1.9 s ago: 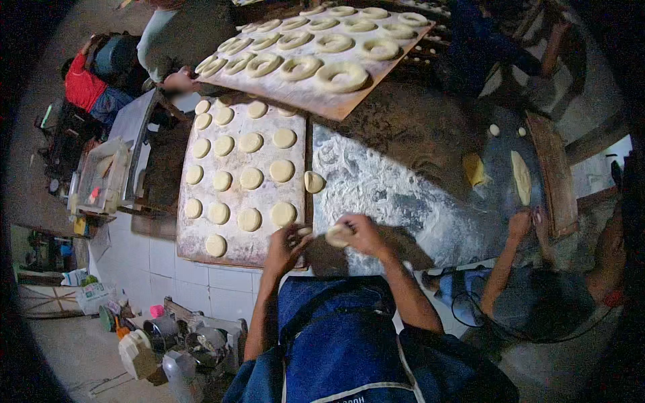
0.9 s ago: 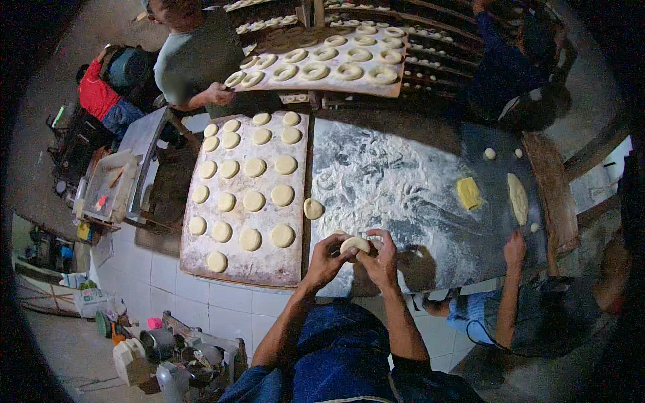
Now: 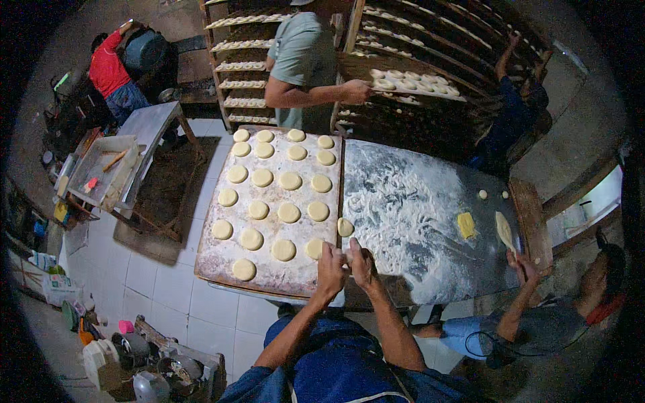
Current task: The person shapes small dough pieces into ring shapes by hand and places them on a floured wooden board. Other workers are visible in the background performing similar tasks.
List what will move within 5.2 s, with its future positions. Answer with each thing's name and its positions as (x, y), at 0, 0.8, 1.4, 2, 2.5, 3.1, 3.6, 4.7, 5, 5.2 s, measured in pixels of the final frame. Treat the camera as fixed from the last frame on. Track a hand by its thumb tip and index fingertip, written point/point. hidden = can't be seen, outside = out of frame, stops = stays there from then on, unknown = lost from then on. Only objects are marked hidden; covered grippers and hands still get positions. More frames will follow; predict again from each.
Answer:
pale dough piece: (346, 261) (321, 272) (313, 278) stops
pale dough piece: (315, 249) (315, 249) (315, 249) (315, 249) (315, 249) (386, 239) (385, 250) (346, 261) (328, 272) (324, 272)
pale dough piece: (283, 250) (283, 250) (283, 250) (283, 250) (283, 244) (362, 240) (368, 239) stops
left hand: (334, 251)/(336, 252) (305, 249)/(314, 260) (306, 260)/(308, 270) (307, 268)/(304, 263) (290, 253)/(284, 244) (361, 242)/(352, 231) (384, 251)/(384, 250) (341, 249)/(338, 258) (320, 258)/(322, 266) (315, 256)/(315, 267)
right hand: (353, 244)/(346, 250) (327, 261)/(327, 272) (319, 265)/(317, 274) (332, 291)/(348, 275) (314, 250)/(319, 240) (380, 241)/(384, 235) (387, 255)/(396, 240) (344, 252)/(347, 266) (333, 265)/(336, 275) (326, 263)/(324, 280)

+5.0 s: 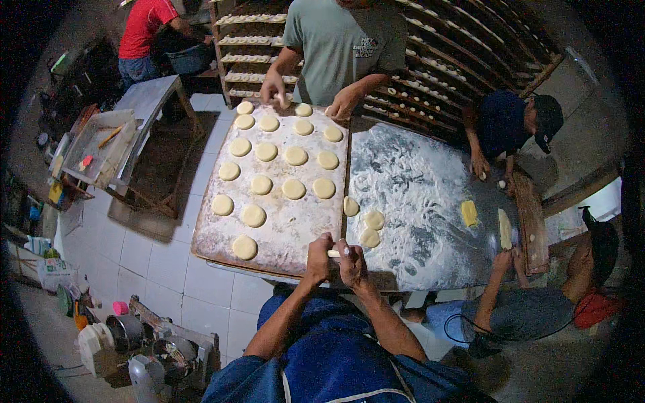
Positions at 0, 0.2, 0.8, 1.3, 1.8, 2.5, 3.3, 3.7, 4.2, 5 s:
pale dough piece: (370, 238) (370, 238) (370, 238) (370, 238) (369, 240) (374, 240) (375, 250) (368, 252) (350, 249) (310, 259)
pale dough piece: (335, 253) (331, 253) (306, 253) (322, 243) (330, 230) stops
left hand: (327, 237)/(328, 246) (322, 235)/(321, 246) (295, 233)/(299, 248) (307, 219)/(313, 233) (314, 219)/(312, 215) (374, 242)/(370, 241) (375, 246)/(373, 242) (356, 244)/(358, 240) (341, 235)/(341, 242) (295, 238)/(302, 251)
right hand: (340, 245)/(341, 256) (333, 243)/(328, 261) (309, 244)/(310, 262) (329, 238)/(325, 243) (356, 247)/(371, 234) (377, 249)/(381, 238) (379, 257)/(383, 236) (379, 238)/(368, 244) (357, 234)/(347, 248) (316, 246)/(313, 258)

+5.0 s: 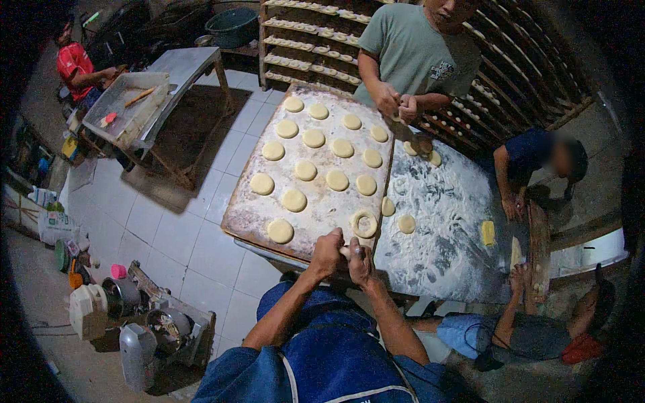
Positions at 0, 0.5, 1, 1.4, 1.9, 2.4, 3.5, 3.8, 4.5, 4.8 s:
pale dough piece: (345, 251) (327, 254) (319, 255) (325, 246) (319, 246) stops
pale dough piece: (293, 200) (293, 200) (293, 200) (293, 200) (290, 199) (389, 246) (423, 263) (409, 256) (388, 255) (377, 254)
pale dough piece: (280, 231) (280, 231) (280, 231) (280, 231) (273, 224) (365, 243) (399, 243) stops
left hand: (334, 228)/(338, 242) (319, 237)/(321, 247) (306, 232)/(310, 243) (319, 242)/(313, 236) (284, 233)/(277, 222) (363, 253)/(361, 240) (416, 256)/(413, 247) (410, 256)/(409, 246) (372, 236)/(376, 244) (366, 234)/(368, 246)
right hand: (353, 240)/(345, 251) (337, 245)/(332, 259) (338, 257)/(329, 256) (334, 265)/(347, 244) (294, 202)/(294, 196) (383, 244)/(388, 238) (425, 269)/(425, 249) (422, 247)/(410, 250) (407, 242)/(390, 246) (391, 243)/(379, 253)

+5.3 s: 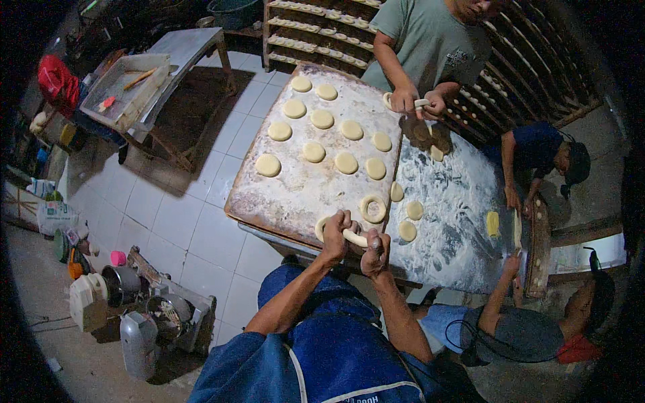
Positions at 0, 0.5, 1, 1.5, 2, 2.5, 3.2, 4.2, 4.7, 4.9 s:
pale dough piece: (355, 238) (346, 235) (352, 237) (348, 192) (344, 195) stops
pale dough piece: (406, 231) (406, 231) (406, 231) (406, 231) (406, 231) (412, 230) (412, 236) (383, 240) (354, 236) (347, 240)
left hand: (345, 213)/(347, 225) (339, 209)/(341, 223) (345, 210)/(344, 219) (332, 176)/(329, 185) (341, 189)/(335, 183) (414, 233)/(409, 231) (417, 243)/(416, 229) (386, 227)/(386, 231) (346, 218)/(347, 228) (337, 219)/(335, 230)
right hand: (367, 233)/(361, 245) (360, 230)/(349, 237) (357, 223)/(349, 235) (350, 204)/(362, 193) (412, 239)/(420, 230) (418, 236)/(425, 227) (431, 225)/(415, 230) (399, 231)/(387, 243) (369, 225)/(352, 237) (355, 226)/(343, 234)

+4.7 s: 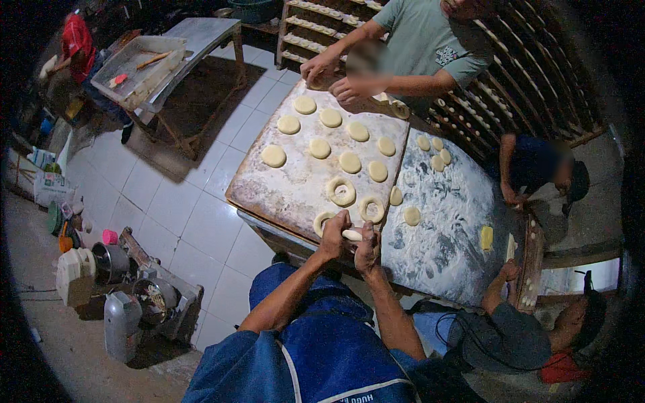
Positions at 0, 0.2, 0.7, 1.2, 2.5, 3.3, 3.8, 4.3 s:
pale dough piece: (352, 235) (344, 237) (310, 229) (291, 208) stops
pale dough piece: (273, 155) (273, 155) (273, 155) (273, 155) (413, 246) (425, 255) (398, 243) (384, 241)
left hand: (345, 216)/(345, 226) (336, 215)/(333, 226) (302, 211)/(303, 223) (279, 196)/(275, 193) (403, 241)/(402, 236) (417, 260)/(418, 242) (392, 232)/(390, 237) (385, 232)/(378, 234)
right hand: (368, 224)/(349, 236) (353, 223)/(340, 232) (315, 218)/(311, 230) (313, 210)/(325, 184) (413, 246)/(422, 245) (436, 251)/(426, 241) (403, 231)/(390, 245) (393, 232)/(376, 241)

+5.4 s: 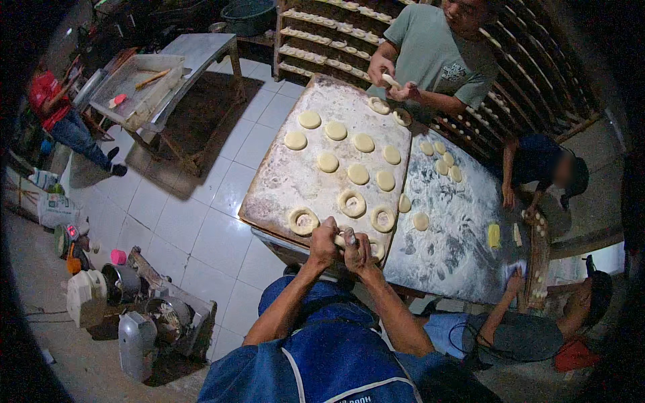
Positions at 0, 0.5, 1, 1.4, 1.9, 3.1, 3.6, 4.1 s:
pale dough piece: (420, 222) (420, 222) (420, 222) (420, 222) (419, 234) (406, 239) (394, 244) (359, 239)
pale dough piece: (341, 240) (320, 193) (320, 192) (315, 188) stops
left hand: (334, 226)/(331, 234) (301, 176)/(303, 190) (316, 188)/(315, 178) (313, 182)/(309, 175) (408, 233)/(401, 231) (412, 238)/(404, 234) (381, 221)/(387, 233) (340, 222)/(346, 230)
right hand: (340, 239)/(345, 232) (324, 197)/(329, 193) (399, 230)/(411, 218) (421, 225)/(428, 219) (422, 235)/(424, 227) (415, 233)/(402, 243) (412, 229)/(397, 242) (372, 227)/(363, 237)

